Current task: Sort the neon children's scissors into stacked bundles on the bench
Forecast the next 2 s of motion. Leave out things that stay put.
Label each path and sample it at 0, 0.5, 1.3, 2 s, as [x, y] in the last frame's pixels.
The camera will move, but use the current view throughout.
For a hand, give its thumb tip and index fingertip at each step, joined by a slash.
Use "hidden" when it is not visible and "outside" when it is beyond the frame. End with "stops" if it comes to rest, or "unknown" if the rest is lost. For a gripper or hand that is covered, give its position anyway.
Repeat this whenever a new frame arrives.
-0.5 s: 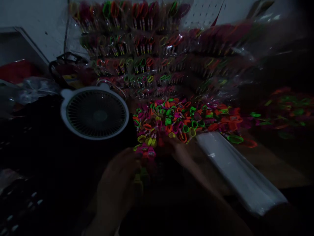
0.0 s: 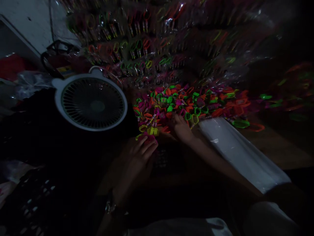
orange plastic toy: hidden [176, 146] [154, 167] hidden
left hand: [152, 155]/[158, 144] [151, 152]/[158, 144] [156, 161]/[157, 146] [148, 165]/[151, 150]
right hand: [170, 126]/[168, 126] [168, 160]/[167, 158] [160, 166]/[156, 164] unknown

